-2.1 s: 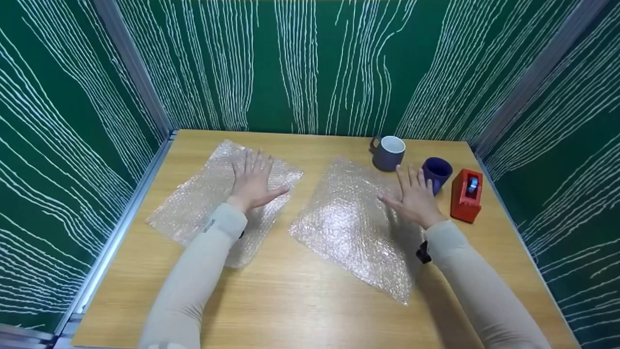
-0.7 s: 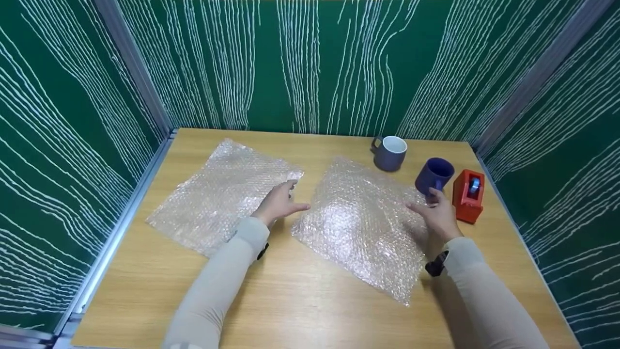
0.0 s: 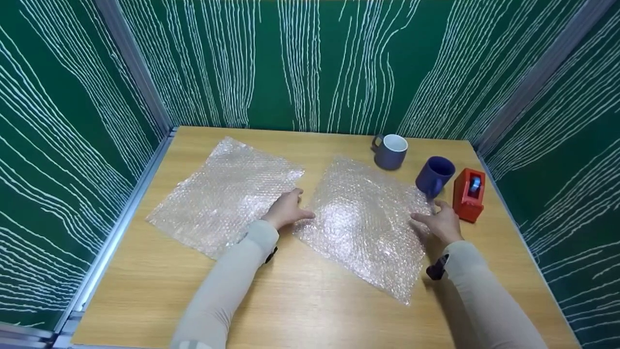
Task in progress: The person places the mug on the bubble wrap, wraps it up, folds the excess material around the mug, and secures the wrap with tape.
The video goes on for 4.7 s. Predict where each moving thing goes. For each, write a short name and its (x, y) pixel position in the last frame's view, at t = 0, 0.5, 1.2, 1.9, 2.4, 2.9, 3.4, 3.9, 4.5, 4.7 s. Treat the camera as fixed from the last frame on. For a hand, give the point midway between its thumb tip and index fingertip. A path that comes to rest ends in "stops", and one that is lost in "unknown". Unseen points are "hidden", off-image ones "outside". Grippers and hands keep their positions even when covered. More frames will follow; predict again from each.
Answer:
clear bubble wrap sheet: (361, 223) (361, 224) (360, 226) (359, 223) (356, 219) (344, 214) (334, 223) (332, 234) stops
left hand: (321, 201) (322, 205) (321, 204) (321, 191) (313, 180) (298, 182) (285, 193) (287, 194) (298, 195) (300, 199)
right hand: (437, 206) (442, 212) (433, 211) (432, 197) (427, 189) (414, 179) (402, 189) (398, 192) (423, 177) (434, 174)

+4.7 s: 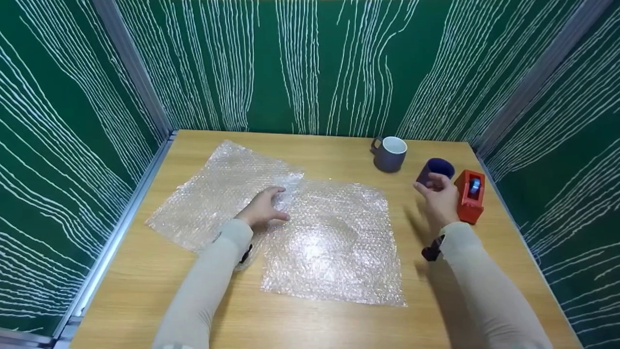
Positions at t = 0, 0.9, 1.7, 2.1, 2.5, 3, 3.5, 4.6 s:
dark blue mug: (437, 171) (437, 171) (433, 174) (432, 174) (429, 177) (425, 173) (413, 173) (375, 184)
right hand: (433, 176) (455, 175) (455, 167) (453, 168) (448, 167) (444, 164) (431, 166) (392, 178)

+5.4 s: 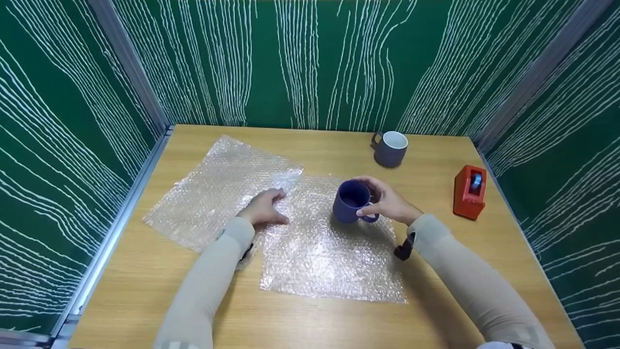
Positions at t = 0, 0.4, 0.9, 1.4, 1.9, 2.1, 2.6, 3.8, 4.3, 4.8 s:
dark blue mug: (351, 201) (343, 210) (337, 215) (336, 215) (335, 215) (336, 216) (336, 216) (336, 216) (333, 210) (333, 210)
left hand: (300, 206) (300, 206) (300, 206) (301, 206) (298, 200) (297, 189) (296, 180) (307, 174) (324, 167) (337, 174)
right hand: (367, 194) (360, 203) (352, 208) (351, 207) (352, 207) (352, 208) (353, 208) (352, 207) (350, 202) (352, 198)

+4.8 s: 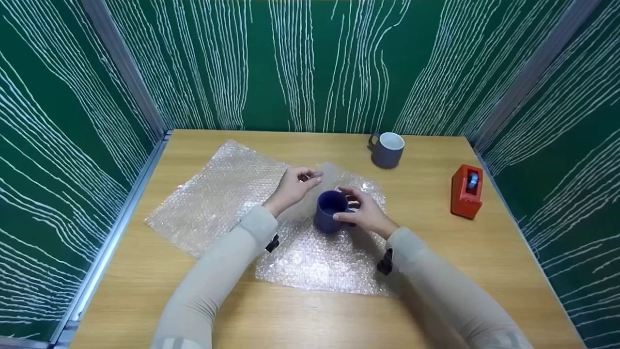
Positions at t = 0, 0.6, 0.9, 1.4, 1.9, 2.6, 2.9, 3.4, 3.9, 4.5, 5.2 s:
left hand: (334, 175) (341, 189) (344, 193) (339, 193) (323, 212) (321, 216) (330, 194) (344, 195) (343, 198) (337, 194) (330, 190)
right hand: (349, 199) (355, 172) (351, 179) (356, 193) (361, 205) (360, 211) (359, 212) (359, 213) (371, 213) (380, 228) (391, 251)

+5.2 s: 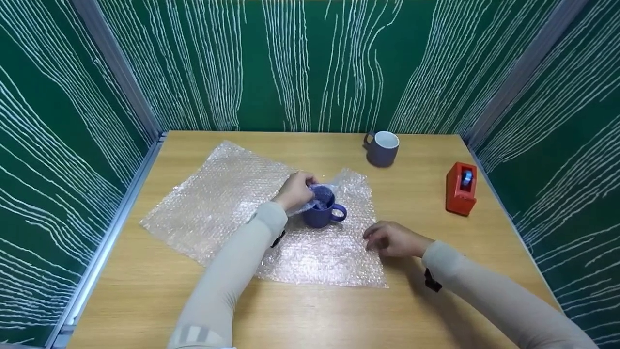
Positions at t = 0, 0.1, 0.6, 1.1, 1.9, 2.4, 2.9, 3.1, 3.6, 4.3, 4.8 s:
clear bubble wrap sheet: (321, 238) (320, 239) (321, 239) (319, 238) (312, 234) (313, 230) (311, 227) stops
right hand: (387, 249) (387, 250) (383, 250) (377, 228) (363, 205) (354, 195) (348, 188) (346, 188) (343, 186) (331, 204) (328, 207)

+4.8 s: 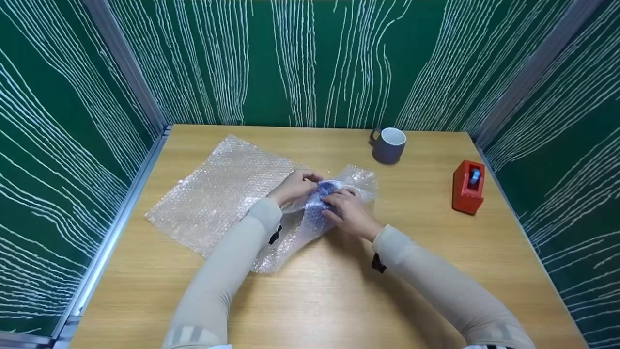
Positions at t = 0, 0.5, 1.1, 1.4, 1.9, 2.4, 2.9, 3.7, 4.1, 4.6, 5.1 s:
clear bubble wrap sheet: (313, 222) (312, 222) (320, 231) (324, 234) stops
left hand: (333, 183) (335, 187) (337, 194) (341, 192) (343, 193) (343, 196) (343, 197) (345, 192) stops
right hand: (334, 203) (337, 207) (348, 210) (352, 205) (362, 189) (365, 188) (361, 188) (353, 189) (353, 191) (365, 175) (356, 172)

